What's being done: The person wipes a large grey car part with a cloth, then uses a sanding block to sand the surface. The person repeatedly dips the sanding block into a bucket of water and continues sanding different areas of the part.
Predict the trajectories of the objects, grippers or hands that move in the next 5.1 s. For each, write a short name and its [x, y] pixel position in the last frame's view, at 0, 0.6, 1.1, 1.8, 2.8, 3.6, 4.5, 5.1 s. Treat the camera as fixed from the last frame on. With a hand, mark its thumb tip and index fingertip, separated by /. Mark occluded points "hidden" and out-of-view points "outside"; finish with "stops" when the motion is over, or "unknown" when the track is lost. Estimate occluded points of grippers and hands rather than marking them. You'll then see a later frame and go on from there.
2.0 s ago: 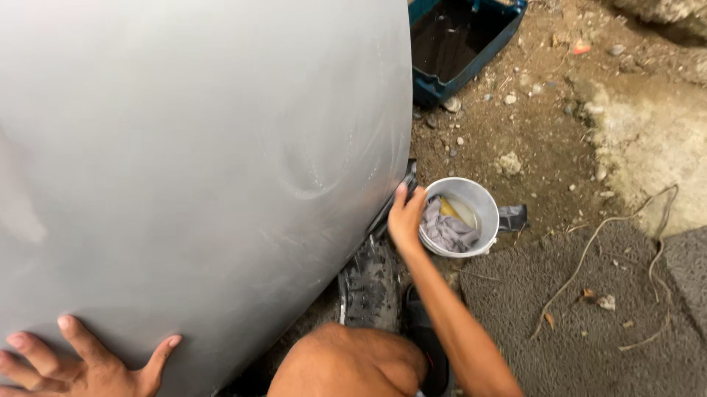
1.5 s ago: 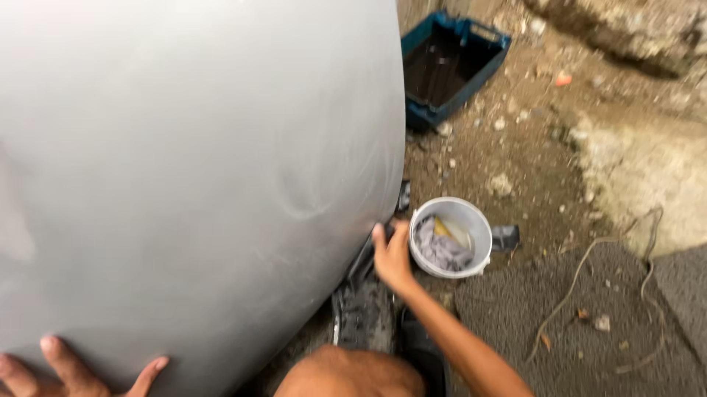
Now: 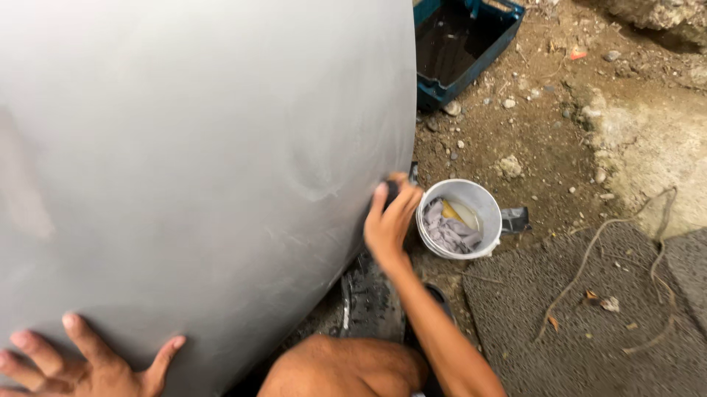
yellow sanding block wrapped in black sandpaper: [390, 195] [365, 218] [370, 183] [382, 177] [345, 150] [392, 156] [383, 159] [348, 147]
left hand: [172, 344]/[71, 322] [175, 338]/[74, 313] [190, 321]/[83, 300] [192, 312]/[91, 293] [197, 309]/[94, 290] [205, 296]/[108, 274] [204, 304]/[104, 285] [191, 318]/[90, 295]
right hand: [380, 193]/[396, 188] [357, 214]/[373, 197] [360, 189]/[379, 169] [367, 174]/[378, 153] [339, 157]/[351, 143] [385, 144]/[398, 125] [376, 157]/[387, 148] [333, 172]/[340, 164]

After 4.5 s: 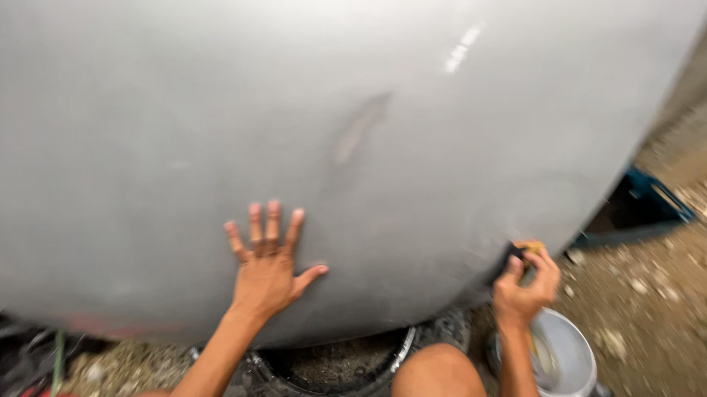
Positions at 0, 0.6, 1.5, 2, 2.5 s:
yellow sanding block wrapped in black sandpaper: [517, 261] [503, 235] [577, 214] [565, 241] [528, 231]
left hand: [324, 273]/[294, 216] [305, 277]/[275, 216] [286, 275]/[257, 217] [284, 256]/[258, 209] [282, 252]/[267, 211]
right hand: [512, 256]/[527, 256] [478, 245]/[490, 243] [564, 202]/[578, 211] [557, 225]/[572, 235] [510, 231]/[523, 225]

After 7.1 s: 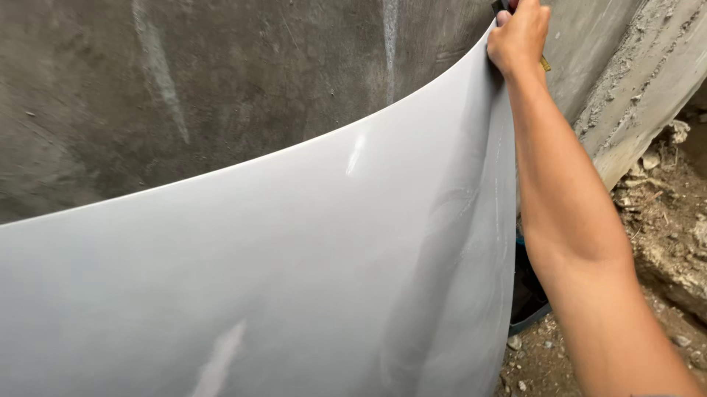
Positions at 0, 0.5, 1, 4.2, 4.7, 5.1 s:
yellow sanding block wrapped in black sandpaper: [513, 20] [417, 183] [401, 143] [443, 100] [287, 164] [170, 175]
right hand: [504, 5]/outside [411, 193]/[424, 167] [388, 155]/[403, 146] [432, 98]/[448, 99] [277, 183]/[274, 164] [153, 191]/[159, 175]

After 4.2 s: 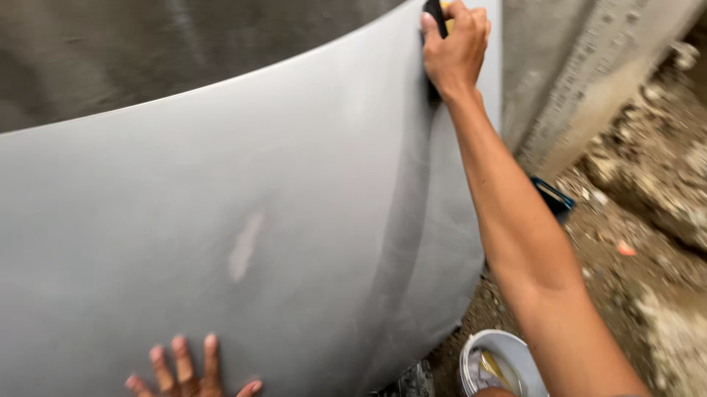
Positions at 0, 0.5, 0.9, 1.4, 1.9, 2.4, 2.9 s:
yellow sanding block wrapped in black sandpaper: [439, 28] [295, 90] [196, 100] outside [457, 162] [439, 210] [459, 285]
right hand: [428, 26]/[444, 26] [287, 108]/[283, 89] [183, 116]/[187, 101] outside [435, 168]/[453, 163] [441, 218]/[444, 214] [446, 290]/[463, 269]

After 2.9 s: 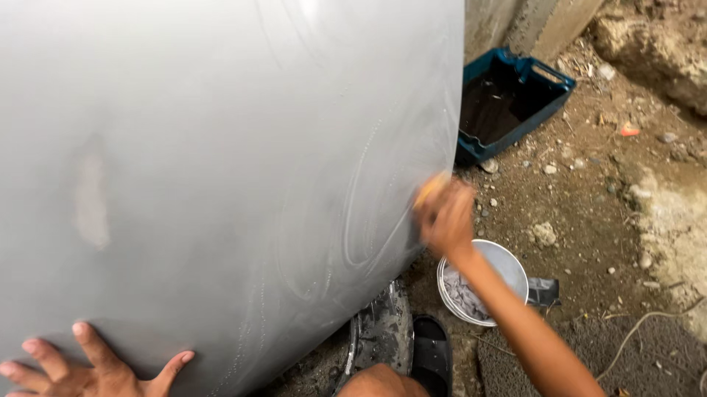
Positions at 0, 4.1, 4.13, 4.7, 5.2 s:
yellow sanding block wrapped in black sandpaper: [432, 195] [356, 149] [371, 162] [388, 34] [297, 134]
right hand: [419, 202]/[435, 177] [352, 152]/[367, 136] [364, 148]/[376, 132] [377, 48]/[392, 40] [277, 153]/[271, 119]

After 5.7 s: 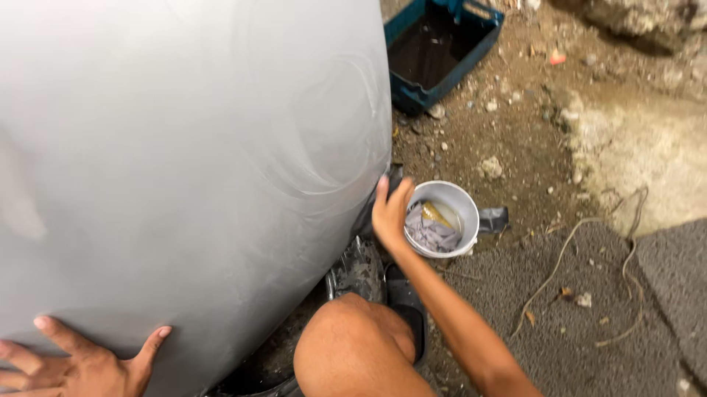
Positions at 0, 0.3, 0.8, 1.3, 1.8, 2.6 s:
yellow sanding block wrapped in black sandpaper: [382, 196] [379, 199] [381, 166] [192, 307] [205, 323] [54, 332]
left hand: [154, 336]/[50, 335] [162, 330]/[50, 320] [168, 300]/[72, 281] [116, 349]/[93, 291] outside/[88, 321] outside
right hand: [380, 178]/[395, 178] [380, 191]/[393, 197] [374, 143]/[383, 146] [137, 245]/[137, 259] [178, 256]/[186, 286] [150, 244]/[165, 260]

